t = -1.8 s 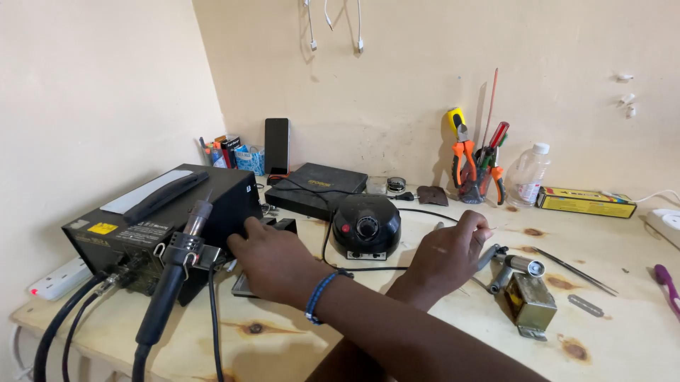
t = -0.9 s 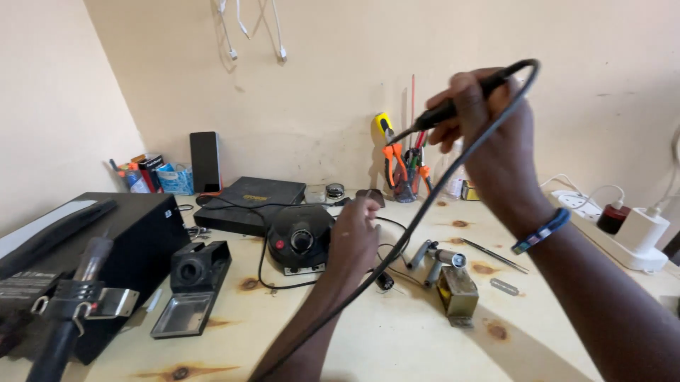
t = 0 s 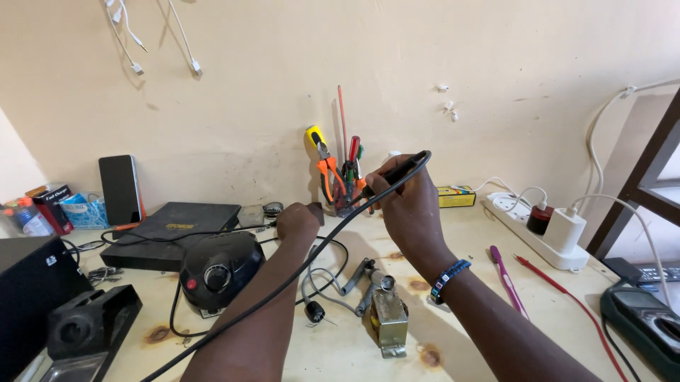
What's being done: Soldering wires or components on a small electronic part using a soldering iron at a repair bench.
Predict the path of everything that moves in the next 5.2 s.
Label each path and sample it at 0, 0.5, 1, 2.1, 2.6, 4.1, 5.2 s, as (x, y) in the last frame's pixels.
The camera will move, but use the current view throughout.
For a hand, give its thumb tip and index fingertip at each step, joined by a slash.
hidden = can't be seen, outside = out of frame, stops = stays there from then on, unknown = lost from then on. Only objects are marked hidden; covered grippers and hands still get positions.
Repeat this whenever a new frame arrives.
black soldering iron: (387, 180) (378, 176) (324, 246) (305, 281) (302, 282) (435, 280) (431, 293)
dark brown sandpaper piece: (317, 212) (332, 236) (292, 331) (278, 341) (275, 343) (246, 346) (246, 346)
left hand: (309, 220)/(301, 221) (317, 258)/(305, 262) (261, 342)/(261, 334) (255, 348)/(264, 336) (252, 353)/(264, 340) (366, 291)/(361, 289) (361, 300)/(345, 300)
right hand: (371, 177)/(379, 172) (366, 169)/(372, 171) (304, 238)/(322, 242) (279, 301)/(290, 296) (278, 307)/(286, 298) (419, 285)/(404, 270) (415, 298)/(415, 265)

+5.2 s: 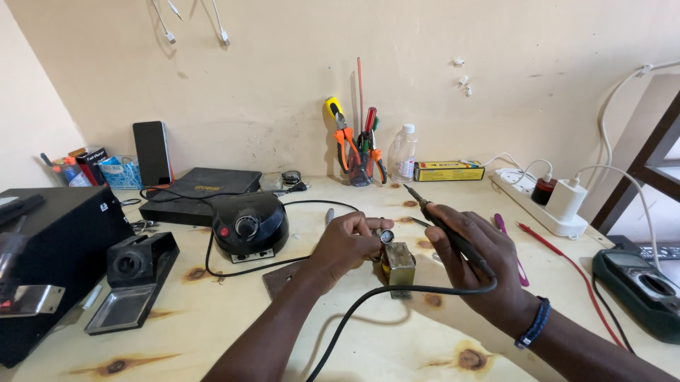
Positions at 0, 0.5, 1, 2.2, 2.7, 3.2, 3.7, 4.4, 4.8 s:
black soldering iron: (446, 230) (465, 222) (434, 268) (430, 256) (435, 246) (399, 211) (396, 215) (396, 217) (457, 176)
round silver metal connector: (385, 236) (378, 237) (376, 239) (372, 237) (374, 232) (375, 224) stops
left hand: (379, 245)/(365, 243) (375, 247)/(359, 243) (373, 245)/(357, 245) (371, 245)/(352, 241) (368, 239)/(349, 240) (372, 230)/(366, 231) (378, 226)/(373, 226) (380, 227)/(372, 228) (374, 230)/(367, 230)
right hand: (432, 233)/(433, 207) (466, 211)/(449, 215) (415, 272)/(417, 252) (423, 261)/(414, 244) (418, 248)/(417, 229) (386, 223)/(378, 210) (384, 224)/(374, 201) (381, 226)/(375, 202) (451, 170)/(433, 158)

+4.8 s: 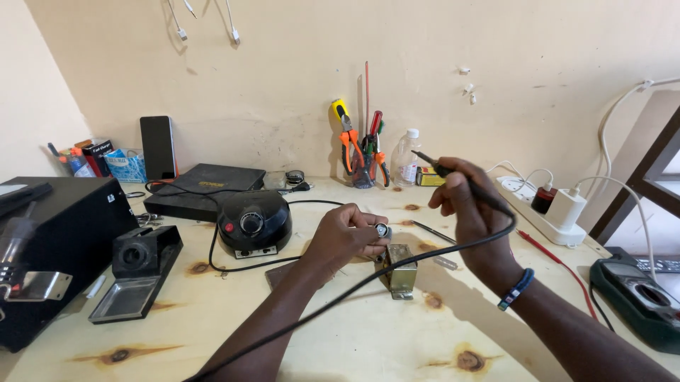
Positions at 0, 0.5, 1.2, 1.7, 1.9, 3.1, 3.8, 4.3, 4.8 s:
black soldering iron: (462, 183) (444, 202) (456, 201) (438, 238) (420, 253) (410, 258) stops
round silver metal connector: (381, 229) (371, 222) (363, 225) (364, 227) stops
left hand: (378, 233)/(371, 232) (365, 221)/(356, 223) (361, 221)/(350, 224) (361, 225)/(344, 227) (360, 226)/(343, 229) (361, 229)/(343, 231) (364, 231)/(344, 233) (361, 229)/(343, 231) (359, 227)/(344, 230)
right hand: (456, 176)/(439, 164) (429, 197)/(423, 189) (449, 192)/(442, 192) (410, 238)/(418, 229) (397, 253)/(403, 239) (388, 257)/(395, 249) stops

